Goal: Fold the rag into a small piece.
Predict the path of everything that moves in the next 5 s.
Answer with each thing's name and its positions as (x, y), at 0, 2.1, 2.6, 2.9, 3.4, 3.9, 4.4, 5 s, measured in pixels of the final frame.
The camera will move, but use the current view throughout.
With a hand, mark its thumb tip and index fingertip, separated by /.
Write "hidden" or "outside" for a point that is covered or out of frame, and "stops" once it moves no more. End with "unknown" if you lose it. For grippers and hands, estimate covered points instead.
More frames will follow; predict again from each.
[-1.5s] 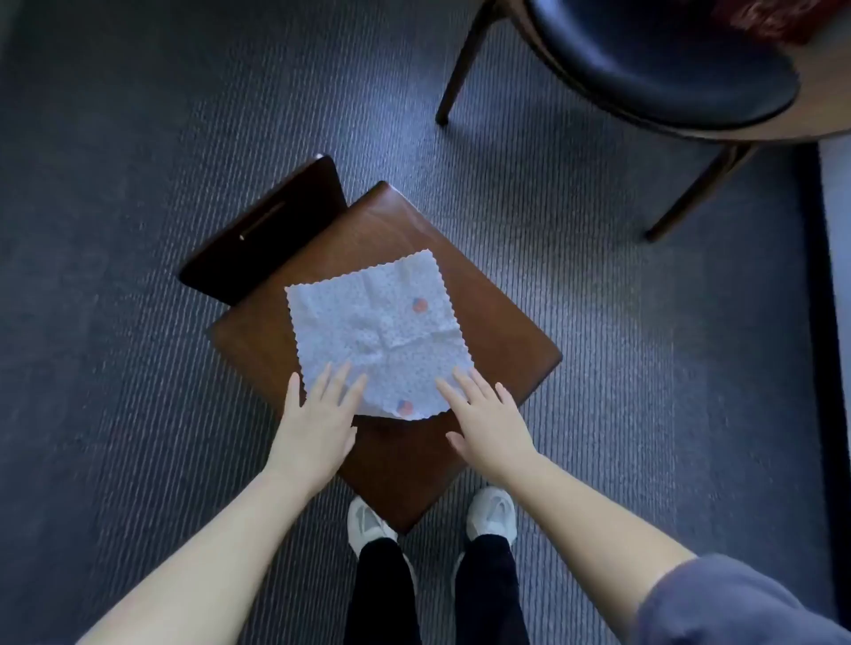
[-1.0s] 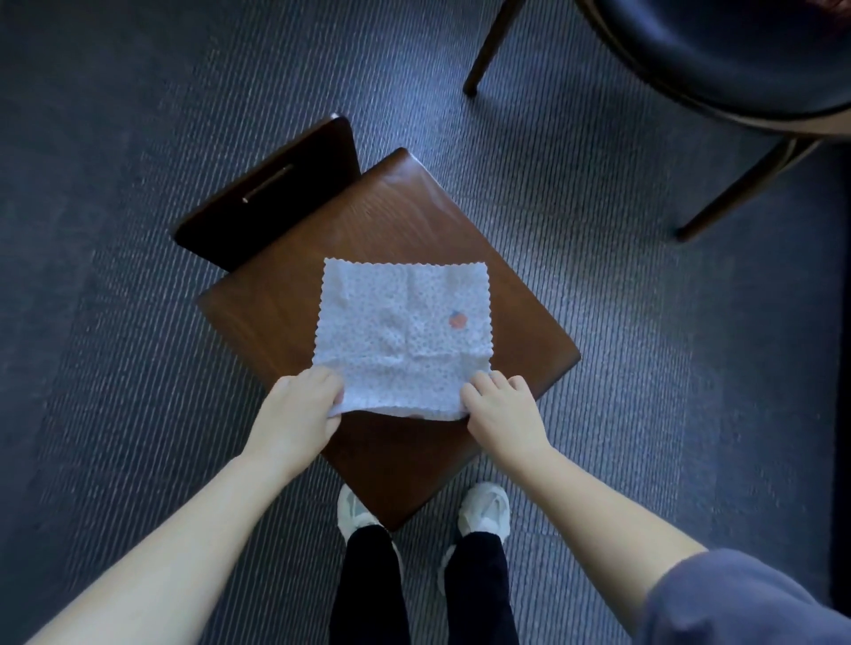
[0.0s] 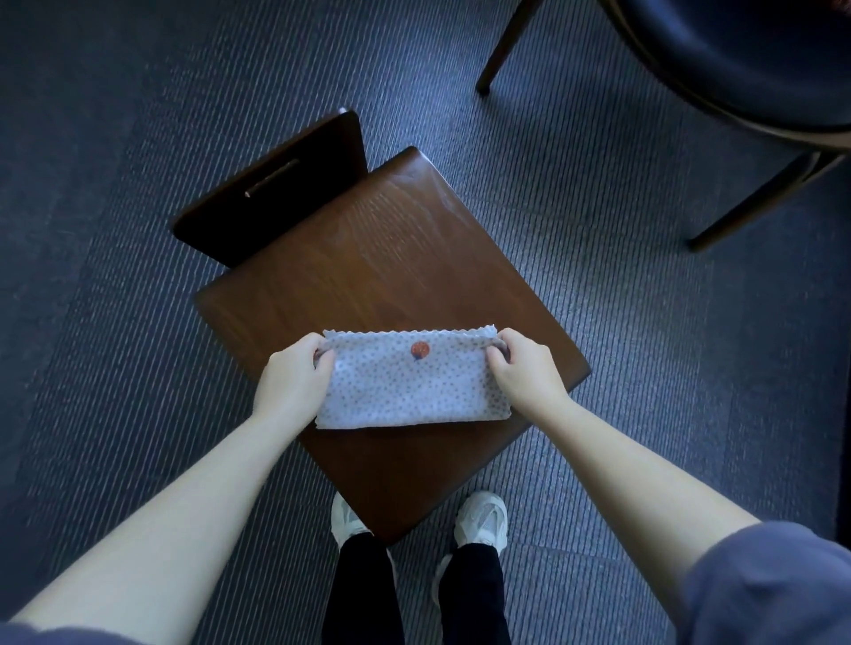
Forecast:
light blue dotted rag: (414, 379) (413, 344) (415, 343) (394, 321) (412, 329) (407, 339) stops
right hand: (496, 344)/(500, 362) (458, 340)/(464, 296) (458, 340)/(463, 296) (441, 354)/(447, 307) (432, 339)/(453, 288) (428, 305)/(449, 257) (423, 348)/(437, 297) (418, 421)/(428, 369)

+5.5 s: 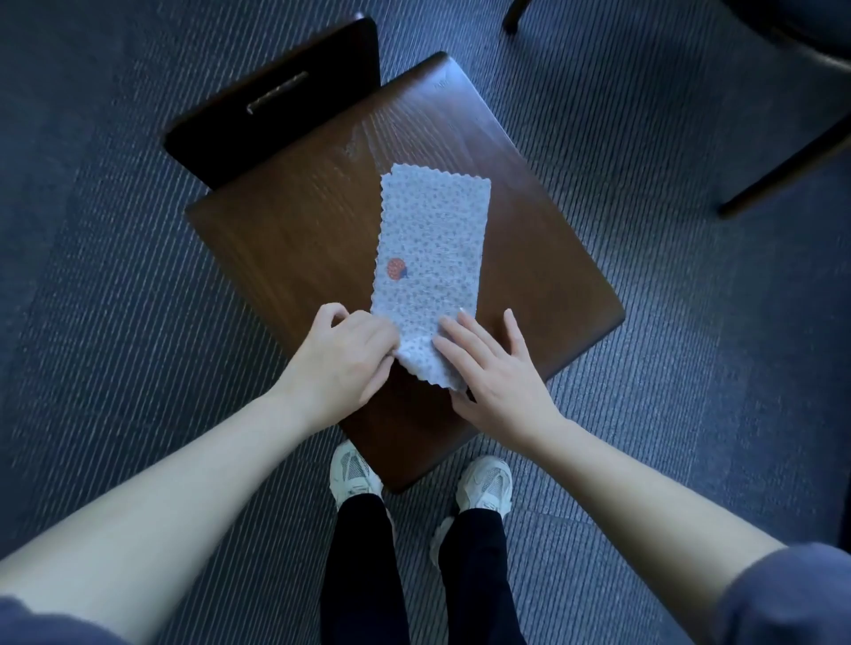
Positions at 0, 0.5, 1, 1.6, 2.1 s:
light blue dotted rag: (429, 277) (411, 285) (406, 269) (410, 263) (399, 269)
left hand: (384, 355)/(384, 358) (391, 280)/(381, 278) (359, 237)/(352, 259) (363, 221)/(355, 246) (385, 256)/(381, 279)
right hand: (458, 385)/(443, 339) (457, 298)/(459, 315) (446, 240)/(458, 263) (449, 219)/(467, 194) (402, 238)/(406, 188)

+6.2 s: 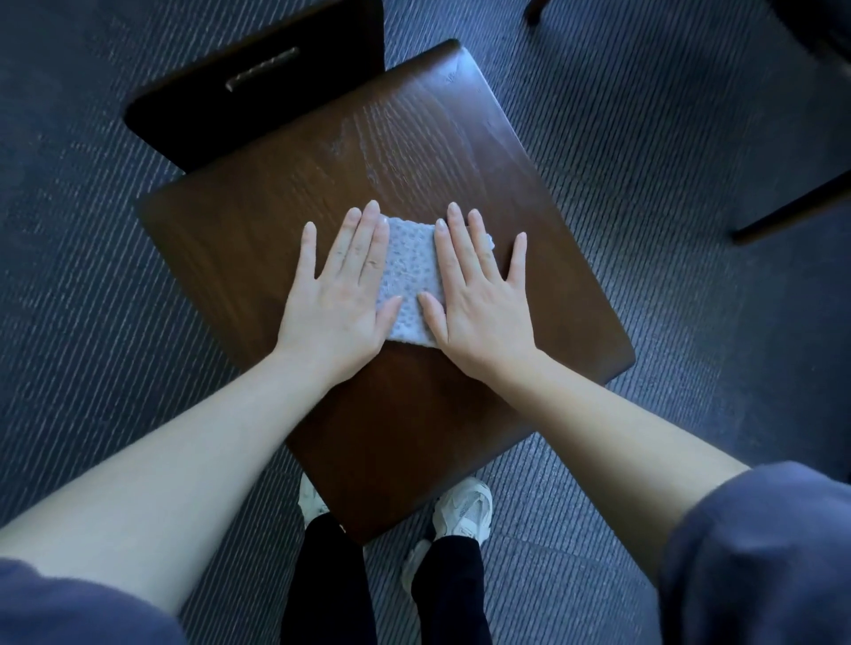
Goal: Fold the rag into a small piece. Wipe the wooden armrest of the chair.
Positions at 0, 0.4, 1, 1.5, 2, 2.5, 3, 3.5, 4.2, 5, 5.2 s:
light blue dotted rag: (414, 282) (416, 300) (551, 286) outside outside outside outside outside outside outside outside
right hand: (424, 288)/(447, 226) (443, 286)/(464, 255) (591, 316)/(576, 293) outside outside outside outside outside outside outside outside

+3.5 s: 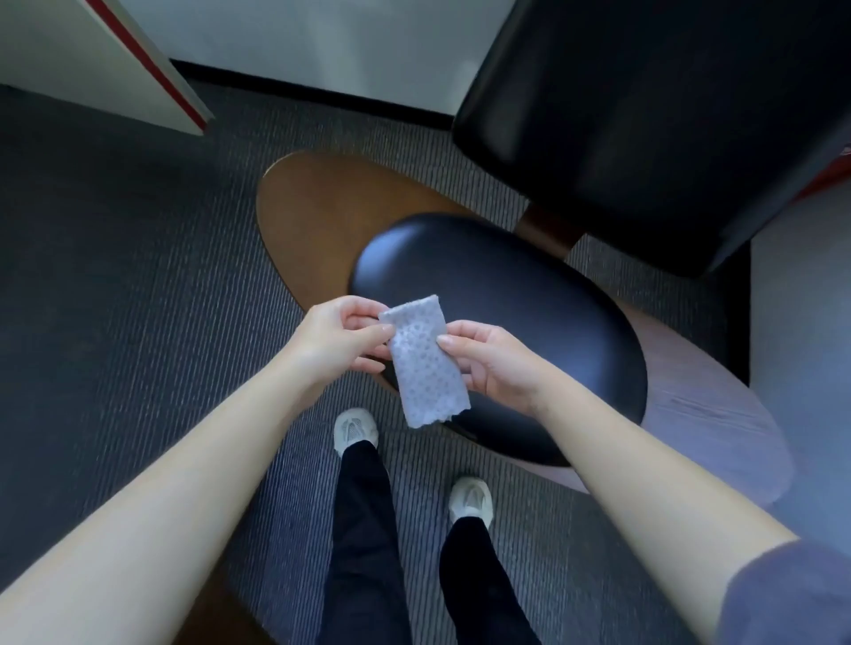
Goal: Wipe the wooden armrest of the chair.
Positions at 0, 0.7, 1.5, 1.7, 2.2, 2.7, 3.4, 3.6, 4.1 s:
light blue dotted rag: (424, 362) (494, 206) (484, 218) (482, 218) (461, 205) (416, 181) (318, 152) (291, 160) (280, 158)
left hand: (391, 324)/(390, 313) (415, 244)/(418, 211) (422, 238)/(422, 218) (422, 237)/(421, 217) (419, 234)/(421, 219) (362, 225)/(365, 206) (273, 226)/(285, 204) (238, 218)/(256, 210) (257, 169)/(268, 167)
right hand: (437, 339)/(425, 340) (507, 216)/(502, 214) (502, 225)/(488, 225) (500, 227)/(488, 230) (480, 212)/(468, 215) (437, 190)/(424, 192) (333, 152)/(333, 166) (302, 162)/(297, 174) (297, 171)/(273, 166)

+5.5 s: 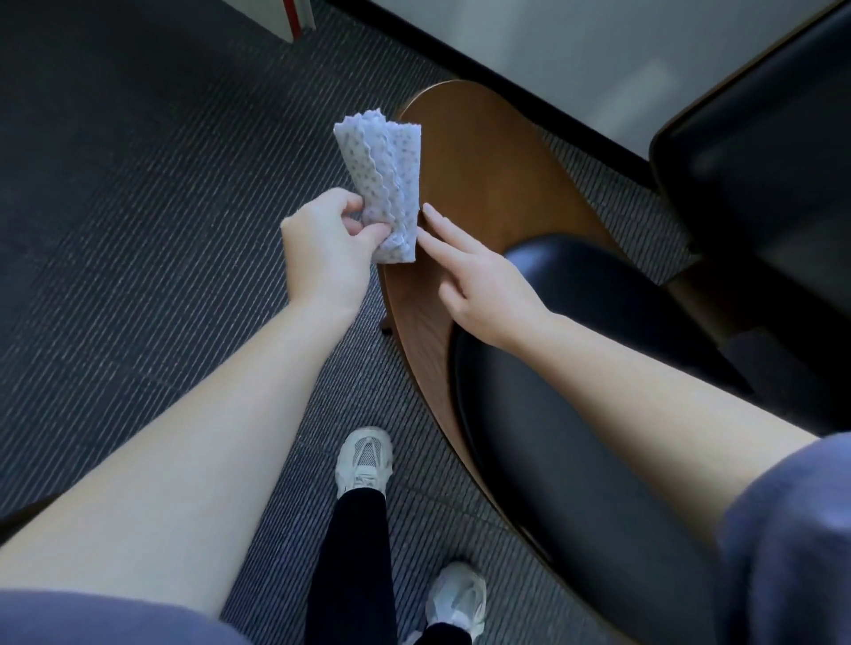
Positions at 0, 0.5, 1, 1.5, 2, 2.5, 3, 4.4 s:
light blue dotted rag: (383, 185) (397, 321) (448, 447) (524, 557) (556, 562) (559, 471) (505, 281) (605, 227)
left hand: (383, 220)/(367, 204) (405, 352)/(396, 373) (460, 475)/(463, 494) (530, 581)/(549, 594) (558, 598)/(572, 605) (549, 530)/(576, 528) (472, 268)/(473, 269) (424, 97)/(413, 106)
right hand: (449, 278)/(415, 221) (470, 358)/(455, 304) (520, 441)/(500, 386) (554, 495)/(541, 438) (592, 515)/(580, 465) (573, 432)/(546, 407) (538, 304)/(519, 285) (594, 245)/(604, 228)

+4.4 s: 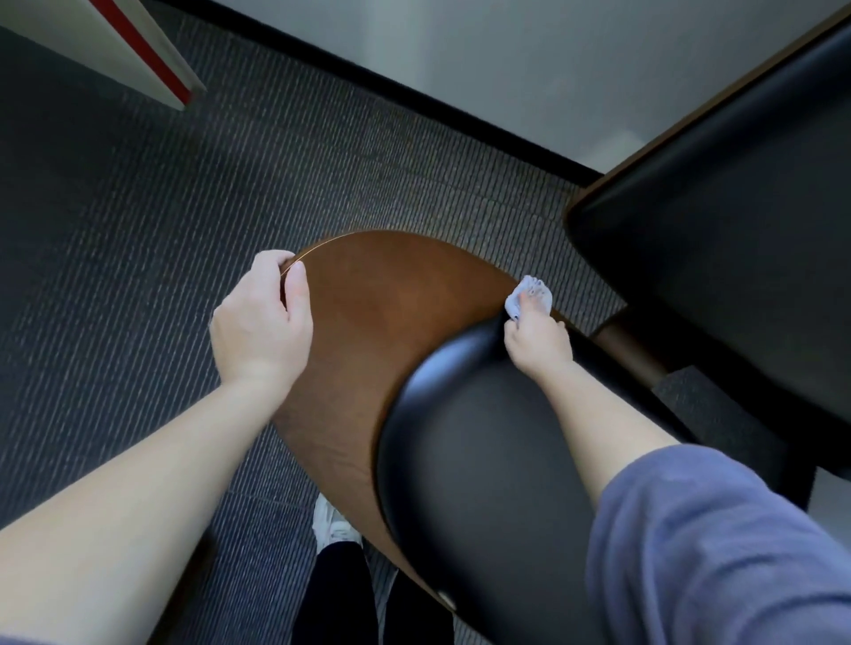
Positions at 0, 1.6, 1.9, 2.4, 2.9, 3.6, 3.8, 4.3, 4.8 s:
light blue dotted rag: (529, 298) (563, 313) (571, 318) (505, 278) (417, 246) (292, 323) (290, 332) (276, 371) (307, 444)
left hand: (290, 264)/(286, 258) (290, 265)/(286, 264) (290, 265)/(287, 265) (293, 264)/(289, 263) (280, 262)/(305, 257) (264, 299)/(299, 284) (258, 313)/(292, 296) (252, 339)/(282, 337) (262, 361)/(282, 361)
right hand: (518, 321)/(529, 294) (555, 319)/(558, 328) (559, 321)/(562, 314) (482, 291)/(504, 267) (397, 282)/(415, 231) (278, 379)/(288, 302) (273, 394)/(287, 318) (261, 431)/(273, 353) (295, 506)/(304, 429)

